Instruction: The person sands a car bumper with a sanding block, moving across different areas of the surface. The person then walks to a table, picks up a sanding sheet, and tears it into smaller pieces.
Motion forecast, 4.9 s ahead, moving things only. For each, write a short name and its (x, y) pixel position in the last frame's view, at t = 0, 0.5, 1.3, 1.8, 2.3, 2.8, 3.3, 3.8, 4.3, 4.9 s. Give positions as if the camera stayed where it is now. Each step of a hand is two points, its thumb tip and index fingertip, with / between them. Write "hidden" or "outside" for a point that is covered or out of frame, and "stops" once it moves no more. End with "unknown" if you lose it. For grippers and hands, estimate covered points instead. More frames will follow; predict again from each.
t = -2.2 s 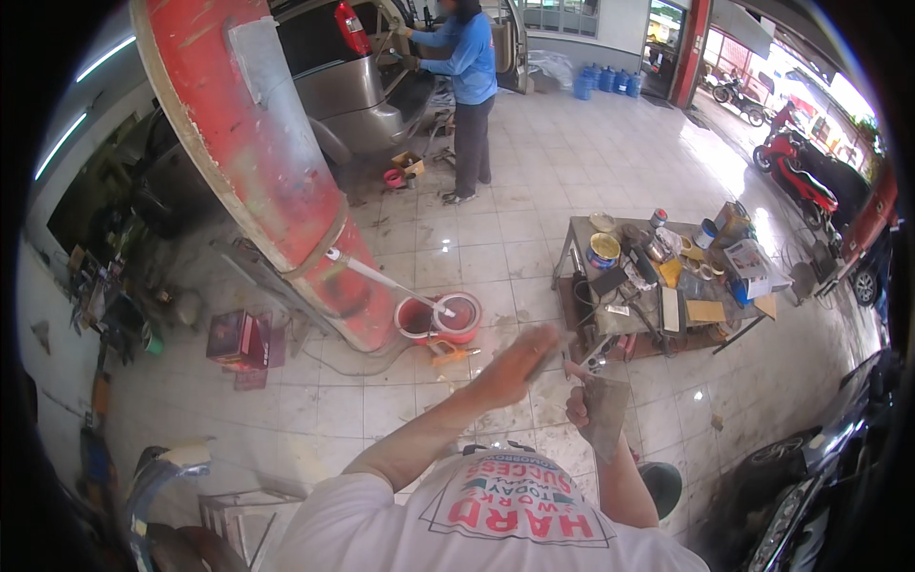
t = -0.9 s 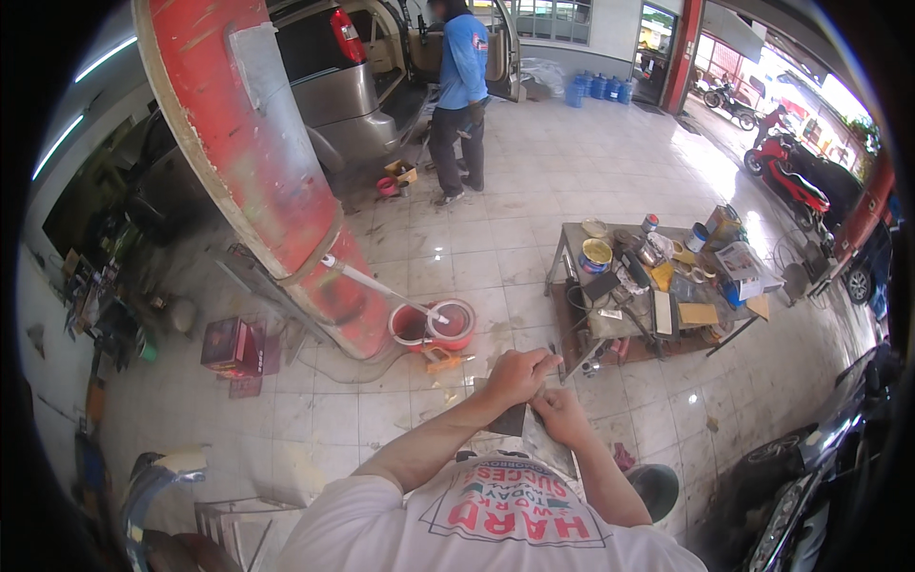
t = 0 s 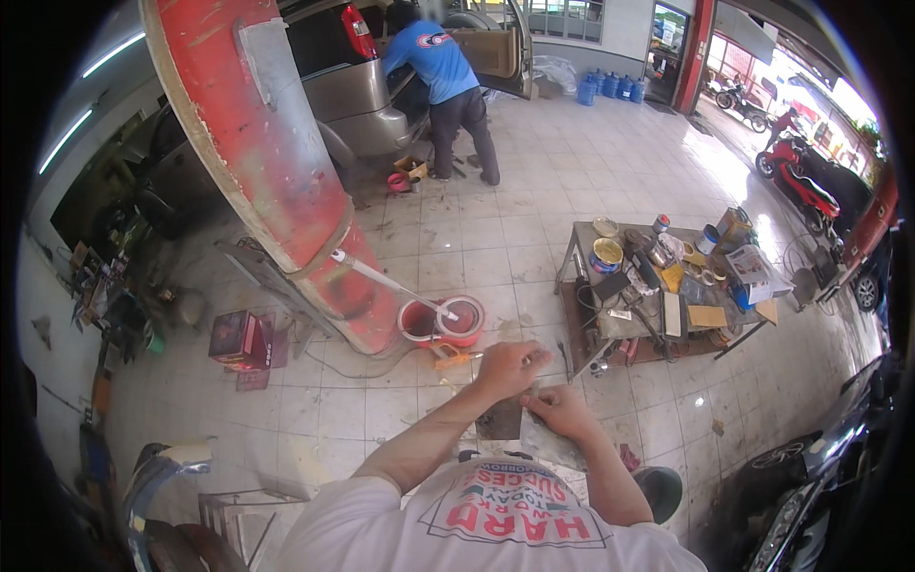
metal putty spreader with dark printed marks: (502, 415) (554, 381) (508, 359) (514, 371) (517, 363) (498, 352) (504, 372) (500, 353) (501, 384) (484, 338)
plain metal putty spreader with dark grip: hidden hidden (567, 382) (572, 377) (564, 372) (552, 363) (561, 363) (562, 349) (548, 365) (541, 371)
left hand: (548, 354)/(540, 355) (497, 346)/(495, 341) (520, 375)/(519, 358) (529, 385)/(528, 370) (529, 391)/(526, 365) (500, 362)/(498, 350) (511, 381)/(508, 351) (511, 373)/(506, 357) (507, 390)/(505, 369) (486, 343)/(475, 326)
right hand: (524, 402)/(541, 417) (596, 372)/(590, 388) (573, 375)/(574, 362) (573, 371)/(592, 359) (556, 362)/(583, 349) (546, 356)/(570, 340) (561, 358)/(588, 354) (556, 347)/(584, 336) (543, 369)/(570, 352) (544, 387)/(541, 360)

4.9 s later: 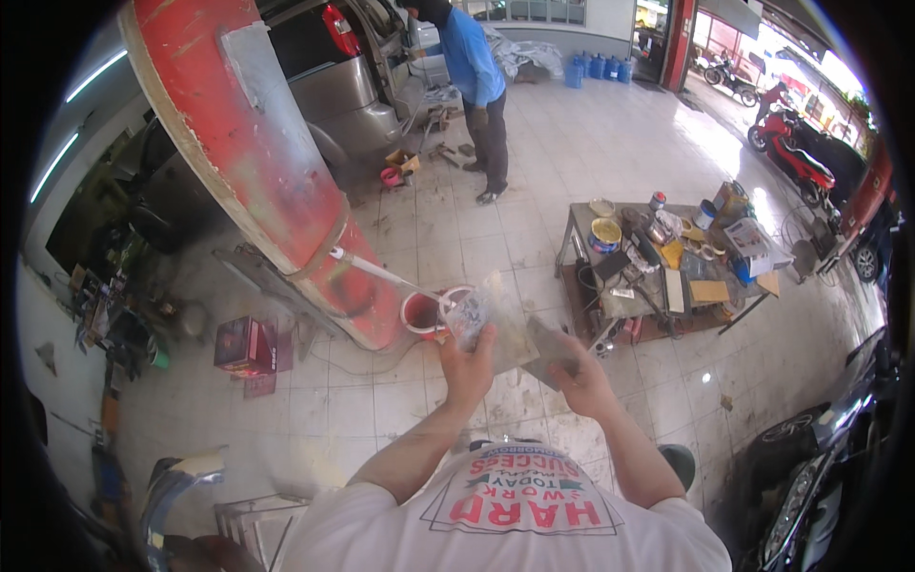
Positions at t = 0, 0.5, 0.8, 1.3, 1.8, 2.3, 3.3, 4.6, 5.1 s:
metal putty spreader with dark printed marks: (489, 323) (502, 367) (473, 359) (491, 350) (578, 417) (577, 406) (544, 389) (560, 357) (573, 377)
plain metal putty spreader with dark grip: (549, 353) (595, 351) (556, 388) (550, 367) (575, 350) (577, 347) (562, 412) hidden hidden
left hand: (491, 328)/(480, 312) (497, 355)/(499, 345) (459, 355)/(464, 352) (495, 356)/(485, 344) (565, 441)/(578, 400) (564, 418)/(574, 391) (520, 401)/(532, 358) (453, 348)/(450, 350) (496, 360)/(485, 360)
right hand: (553, 369)/(548, 342) (584, 393)/(568, 375) (565, 393)/(566, 377) (559, 368)/(571, 337) (585, 343)/(561, 353) (584, 346)/(562, 341) (546, 373)/(541, 379) (590, 350)/(587, 368) (607, 366)/(596, 380)

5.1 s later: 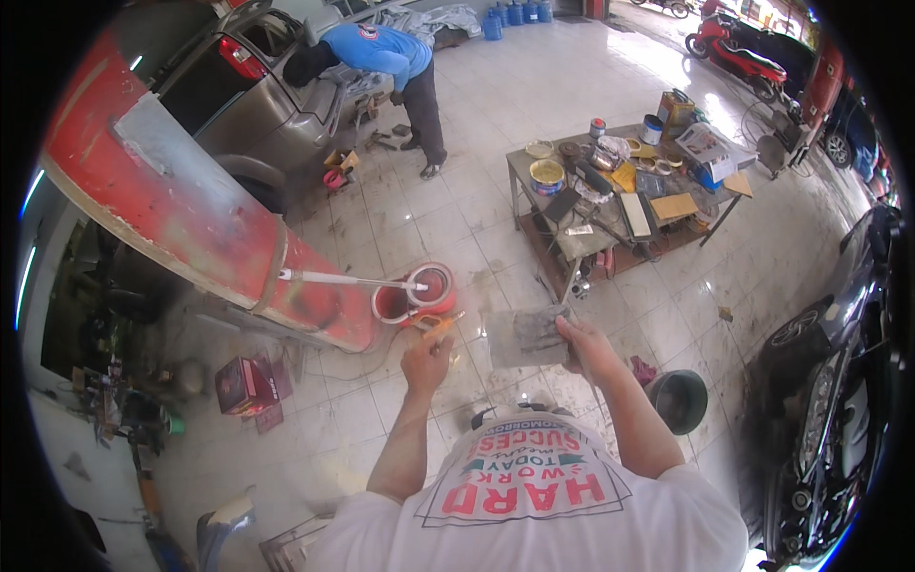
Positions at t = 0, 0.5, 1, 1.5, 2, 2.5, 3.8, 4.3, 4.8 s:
metal putty spreader with dark printed marks: (528, 337) (560, 368) (467, 253) (449, 218) (368, 239) (507, 210) (522, 196) (501, 196) (496, 161)
plain metal putty spreader with dark grip: hidden hidden (544, 256) (474, 203) (546, 178) (551, 169) (559, 185) (564, 159) (529, 137)
left hand: (449, 337)/(441, 339) (557, 374)/(549, 312) (467, 250)/(492, 261) (459, 205)/(466, 218) (363, 240)/(379, 240) (503, 205)/(518, 207) (524, 188)/(521, 199) (510, 190)/(511, 199) (500, 170)/(494, 168)
right hand: (559, 317)/(555, 334) (549, 324)/(552, 347) (552, 241)/(551, 240) (477, 220)/(481, 217) (550, 181)/(551, 181) (557, 172)/(546, 169) (558, 184)/(557, 187) (570, 161)/(569, 157) (556, 143)/(531, 129)

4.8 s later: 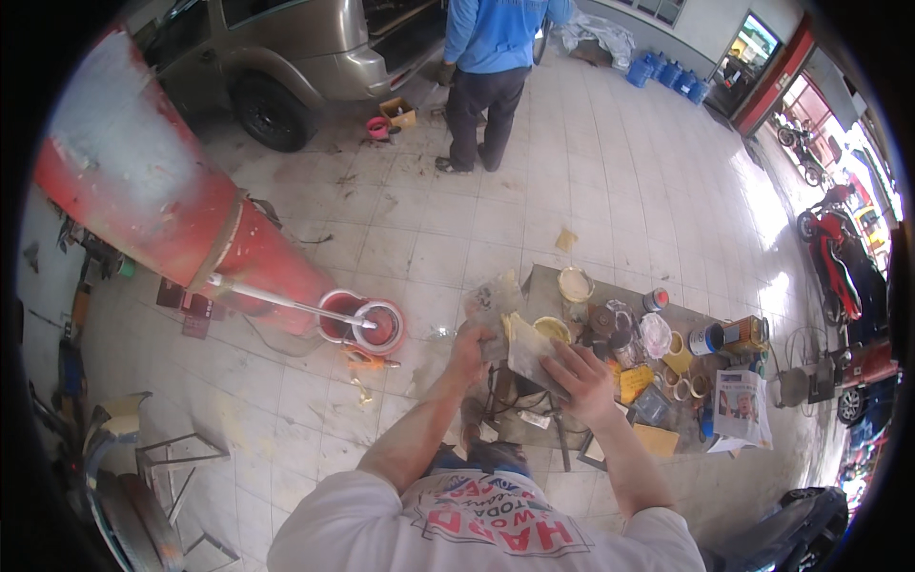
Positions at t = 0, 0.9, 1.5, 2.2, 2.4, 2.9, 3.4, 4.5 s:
metal putty spreader with dark printed marks: (493, 312) (422, 433) (478, 457) (414, 460) (387, 468) (402, 500) (352, 495) (365, 518)
plain metal putty spreader with dark grip: (535, 355) (484, 489) (520, 520) (440, 453) (407, 454) (418, 484) (368, 477) (391, 510)
small white hardener tube: (533, 419) (533, 419) (533, 419) (533, 419) (529, 419) (494, 431) (434, 449) (367, 539)
left hand: (487, 332)/(486, 316) (401, 440)/(387, 402) (470, 473)/(459, 438) (398, 463)/(411, 447) (372, 477)/(377, 460) (390, 511)/(393, 494) (341, 501)/(343, 482) (353, 526)/(354, 505)
right hand: (562, 385)/(543, 356) (502, 503)/(489, 472) (526, 543)/(535, 515) (441, 492)/(434, 473) (511, 428)/(514, 420) (521, 417)/(523, 405) (431, 435)/(424, 430) (392, 525)/(370, 522)

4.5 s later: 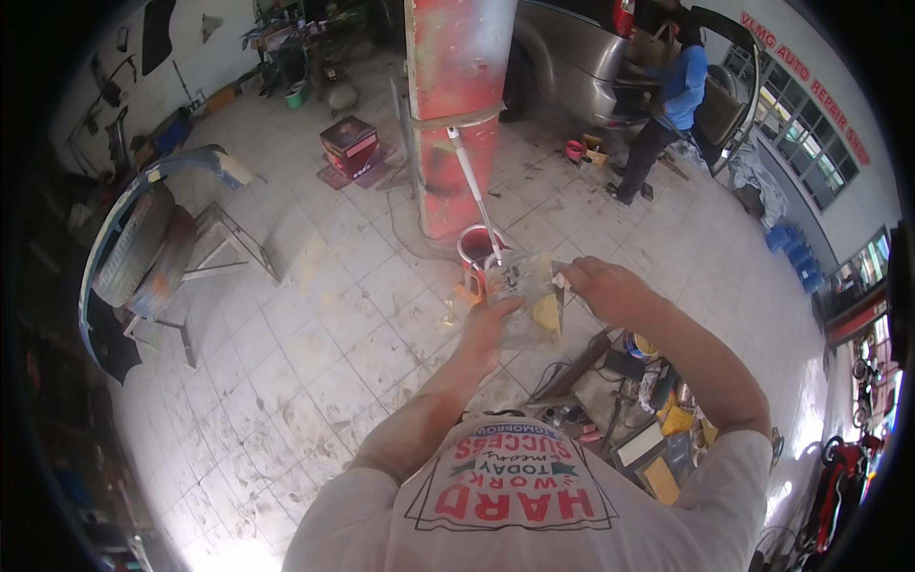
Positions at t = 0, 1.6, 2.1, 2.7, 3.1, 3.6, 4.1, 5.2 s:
metal putty spreader with dark printed marks: (526, 300) (534, 304) (539, 299) (548, 308) (542, 324) (480, 338) (461, 329) (442, 333)
plain metal putty spreader with dark grip: (560, 300) hidden hidden hidden hidden (506, 327) (488, 313) (467, 317)
small white hardener tube: (563, 282) (562, 275) (561, 276) (579, 294) (604, 358) (599, 371) (594, 383) (594, 383)
left hand: (516, 297)/(520, 290) (522, 302)/(528, 298) (527, 303)/(527, 305) (537, 312)/(544, 312) (535, 322)/(539, 320) (474, 336)/(478, 331) (452, 324)/(455, 313) (431, 329)/(437, 317)
right hand: (581, 289)/(570, 275) (593, 283)/(572, 269) (594, 293)/(574, 277) (593, 306)/(594, 303) (604, 363)/(601, 358) (589, 365)/(586, 358) (809, 446)/(805, 429) (789, 440)/(763, 428)

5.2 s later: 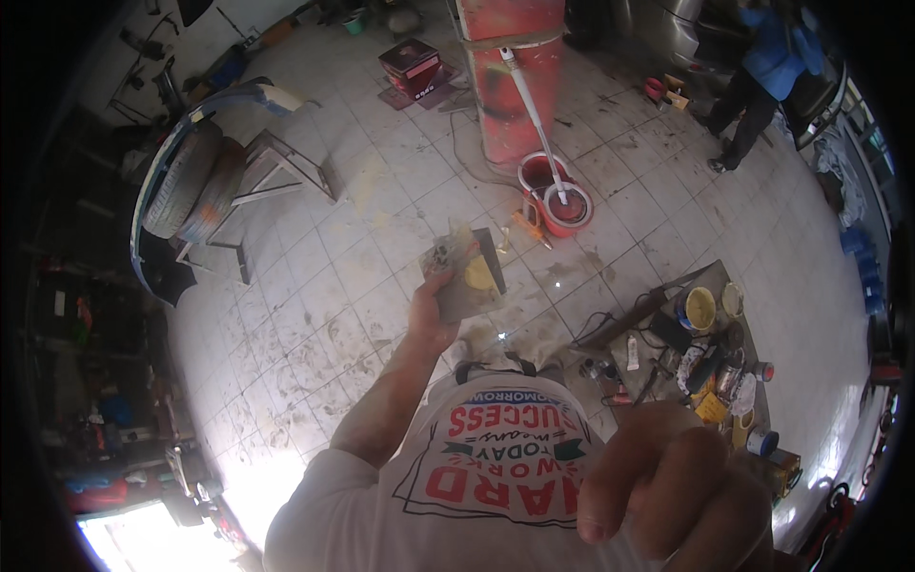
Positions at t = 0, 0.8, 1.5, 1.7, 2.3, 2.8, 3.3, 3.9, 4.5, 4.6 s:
metal putty spreader with dark printed marks: (460, 275) (397, 272) (334, 230) (327, 188) (311, 125) (270, 120) (242, 106) (259, 71) (275, 91) (277, 87)
plain metal putty spreader with dark grip: (490, 260) (426, 257) (402, 214) (389, 157) (355, 114) (299, 110) (281, 98) (288, 70) (305, 67) (295, 70)
left hand: (447, 270)/(459, 257) (381, 275)/(397, 262) (317, 231)/(331, 223) (315, 189)/(317, 186) (305, 126)/(304, 129) (260, 122)/(265, 122) (237, 110)/(236, 110) (259, 74)/(254, 73) (267, 92)/(265, 97) (272, 89)/(269, 92)
right hand: outside (459, 224)/(464, 211) (417, 212)/(412, 189) (406, 174)/(380, 157) (366, 136)/(340, 130) (309, 118)/(288, 108) (288, 107)/(271, 109) (302, 79)/(282, 75) (312, 73)/(295, 75) (311, 73)/(290, 74)

